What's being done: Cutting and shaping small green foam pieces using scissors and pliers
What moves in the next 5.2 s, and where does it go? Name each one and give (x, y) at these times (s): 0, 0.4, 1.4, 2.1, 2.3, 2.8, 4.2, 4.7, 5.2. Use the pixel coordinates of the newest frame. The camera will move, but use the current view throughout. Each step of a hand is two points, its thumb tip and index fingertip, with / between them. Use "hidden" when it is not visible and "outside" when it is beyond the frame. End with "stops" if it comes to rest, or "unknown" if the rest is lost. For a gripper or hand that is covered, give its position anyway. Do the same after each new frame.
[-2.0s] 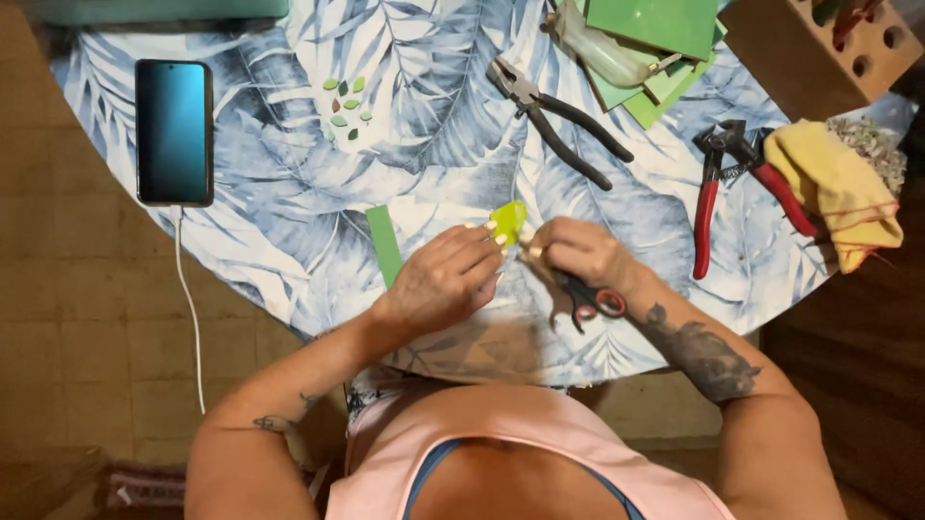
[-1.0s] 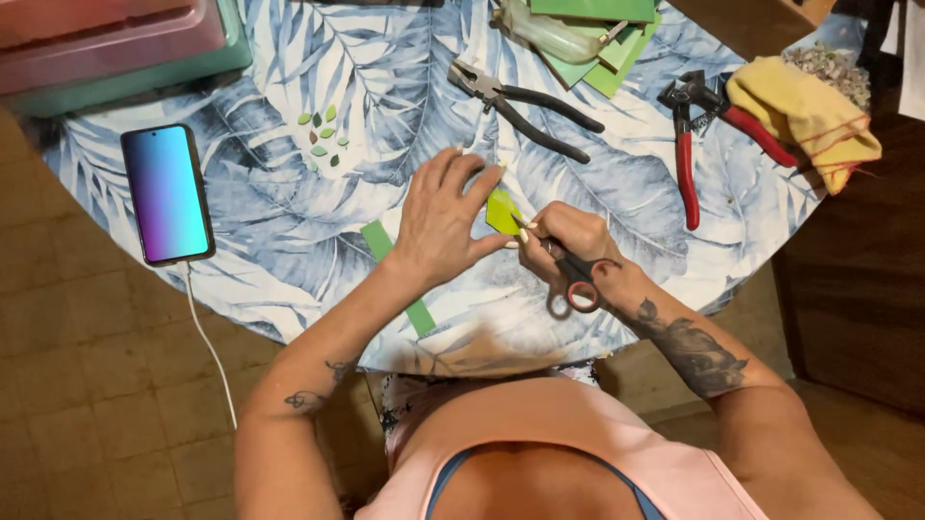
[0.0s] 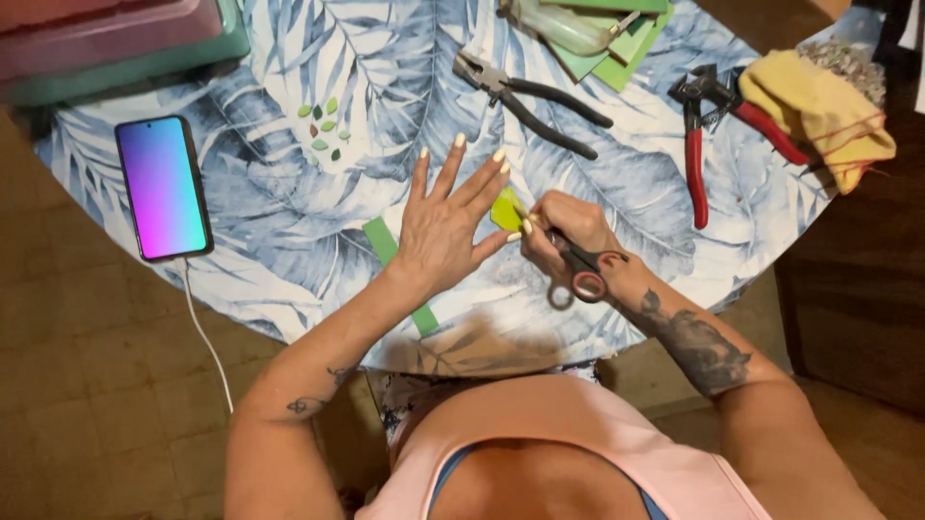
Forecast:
right hand: (524, 223)/(546, 238) (522, 218)/(542, 238) (523, 222)/(543, 238) (530, 227)/(547, 235) (527, 223)/(543, 236) (531, 218)/(551, 234) (535, 216)/(551, 232) (527, 218)/(546, 234) (608, 235)/(563, 188)

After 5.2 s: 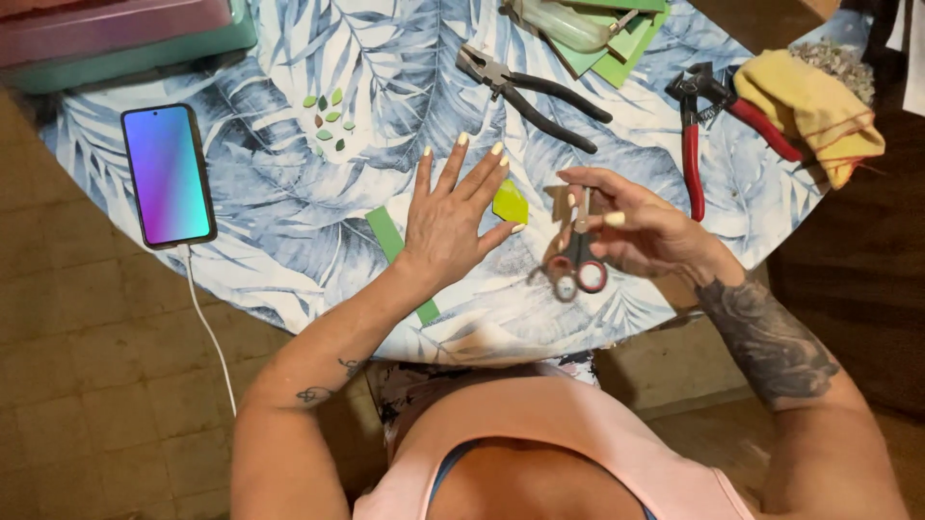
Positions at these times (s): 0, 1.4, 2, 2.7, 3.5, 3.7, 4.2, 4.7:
black and red scissors: (578, 248) (524, 207) (518, 205) (517, 208) (518, 212) (521, 209) (521, 212) hidden
right hand: (606, 221)/(562, 177) (548, 241)/(527, 220) (546, 236)/(531, 227) (538, 232)/(526, 224) (540, 237)/(531, 227) (547, 242)/(536, 232) (545, 245)/(538, 235) (549, 254)/(537, 235)

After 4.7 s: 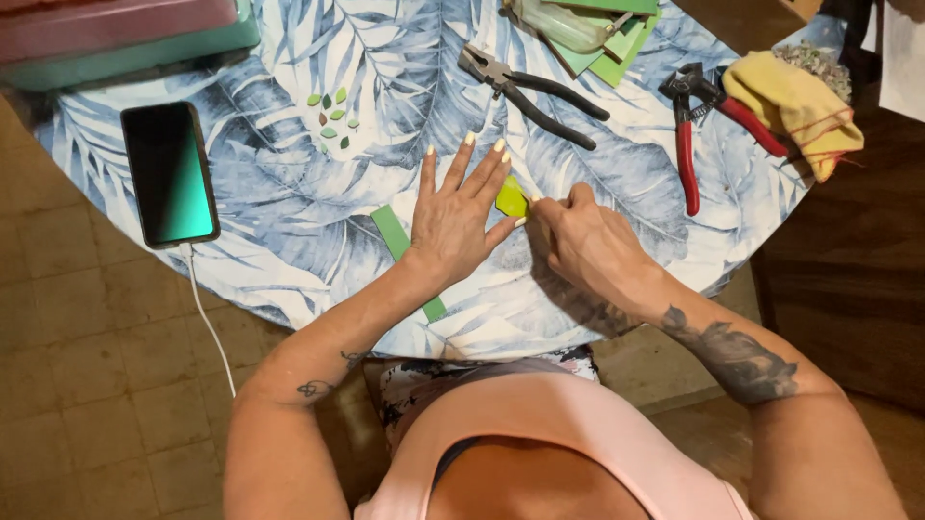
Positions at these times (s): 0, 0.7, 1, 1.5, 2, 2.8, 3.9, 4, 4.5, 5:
black and red scissors: hidden hidden hidden hidden hidden (574, 146) (576, 186) (571, 181) (533, 200) (529, 198)
right hand: (558, 244)/(545, 226) (556, 237)/(544, 225) (559, 240)/(547, 227) (557, 238)/(549, 227) (558, 243)/(550, 230) (591, 184)/(581, 165) (596, 203)/(609, 191) (586, 208)/(594, 191) (567, 229)/(541, 210) (562, 229)/(535, 204)

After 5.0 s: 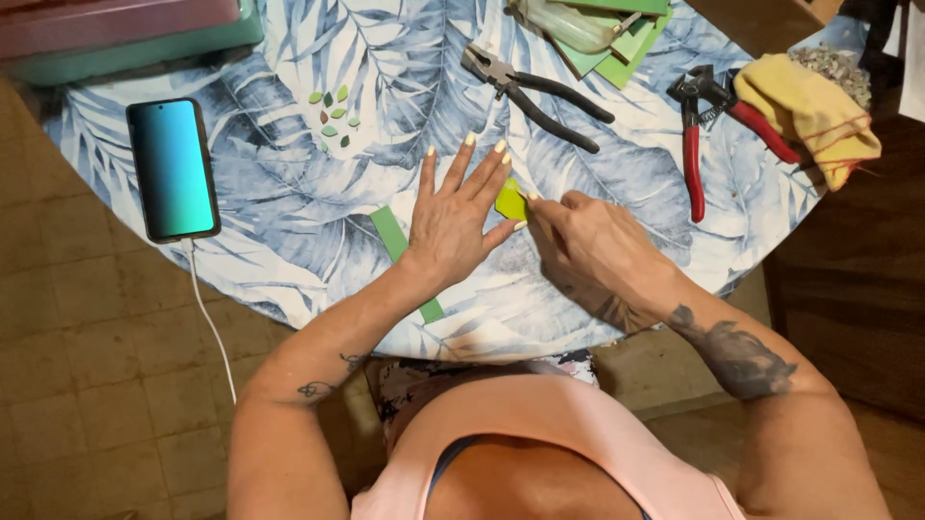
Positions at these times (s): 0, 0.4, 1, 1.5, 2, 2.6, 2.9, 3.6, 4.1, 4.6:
lime green craft piece: (510, 201) (510, 200) (512, 200) (511, 201) (480, 165) (491, 148) (491, 149) (499, 152) (490, 174) (509, 171)
black and red scissors: (526, 201) (526, 199) (530, 202) (551, 184) (549, 201) (540, 186) (540, 181) (543, 180) (529, 187) (561, 179)
left hand: (519, 223)/(508, 161) (519, 222)/(509, 161) (518, 222)/(507, 162) (514, 223)/(511, 167) (487, 152)/(487, 146) (466, 130)/(488, 137) (466, 127)/(490, 138) (486, 145)/(496, 122) (480, 136)/(483, 167) (505, 190)/(509, 142)
right hand: (558, 233)/(532, 208) (556, 233)/(529, 207) (565, 237)/(536, 211) (581, 215)/(558, 185) (527, 161)/(534, 144) (507, 157)/(512, 153) (508, 155)/(515, 151) (520, 150)/(525, 141) (505, 180)/(515, 175) (527, 165)/(530, 153)

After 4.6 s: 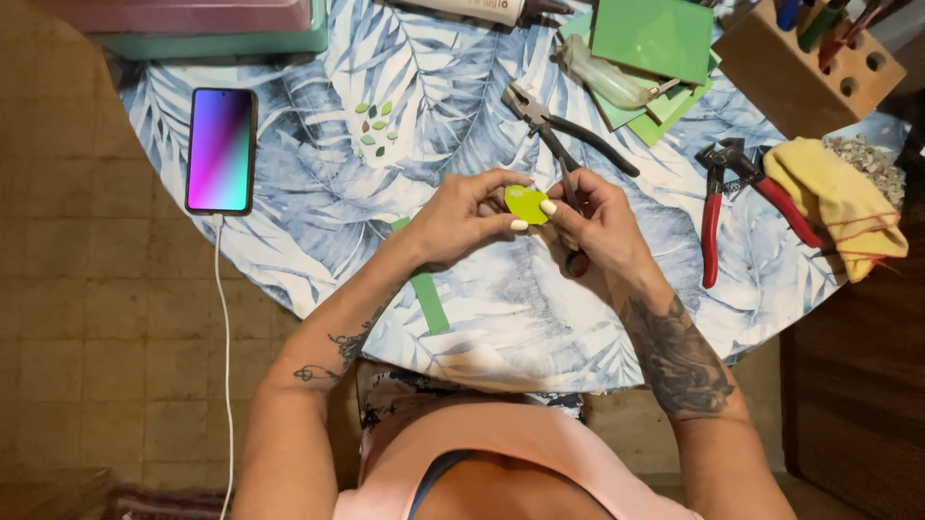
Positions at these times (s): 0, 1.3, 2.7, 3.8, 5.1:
lime green craft piece: (526, 204) (521, 205) (535, 197) (537, 206) (562, 206)
black and red scissors: (575, 221) (565, 221) (578, 215) (584, 218) (613, 234)
left hand: (518, 221)/(531, 177) (505, 182)/(490, 197) (522, 189)/(507, 176) (518, 192)/(506, 197) (507, 192)/(486, 159)
right hand: (545, 201)/(550, 191) (538, 209)/(545, 202) (550, 200)/(557, 195) (557, 204)/(561, 202) (587, 202)/(582, 192)

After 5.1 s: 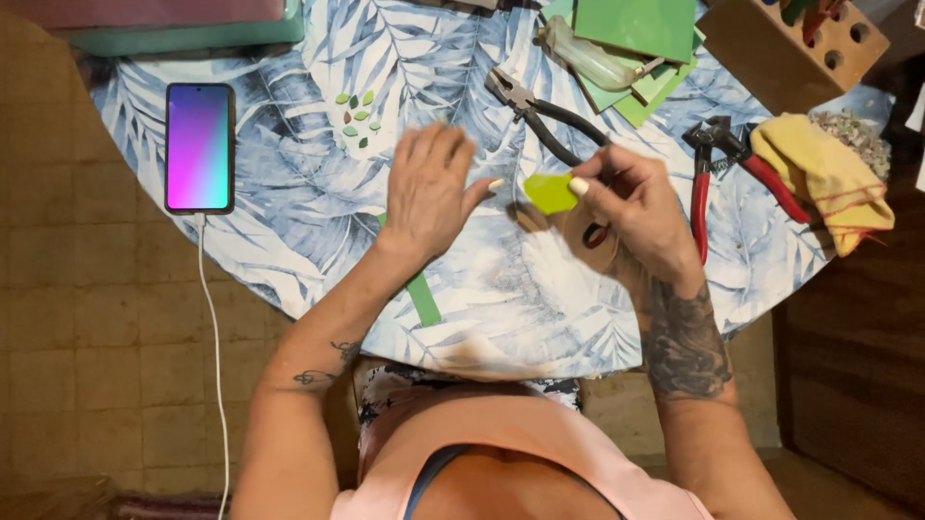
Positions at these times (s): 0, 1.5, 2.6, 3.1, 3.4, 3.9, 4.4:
lime green craft piece: (549, 192) (549, 207) (515, 198) (493, 178) (479, 209) (509, 276) (501, 271)
black and red scissors: (601, 218) (588, 241) (817, 144) stops
long green strip: (412, 274) (412, 274) (412, 274) (384, 227) (433, 140) (458, 121) (458, 121)
left hand: (494, 181)/(472, 147) (542, 183)/(541, 189) (495, 168)/(506, 185) (460, 185)/(473, 136) (457, 224)/(467, 177) (503, 266)/(497, 259) (477, 265)/(475, 246)
right hand: (575, 187)/(569, 177) (574, 200)/(573, 186) (678, 142)/(695, 110) (426, 315)/(403, 302) (461, 209)/(452, 193) (622, 188)/(614, 180) (595, 198)/(592, 189)

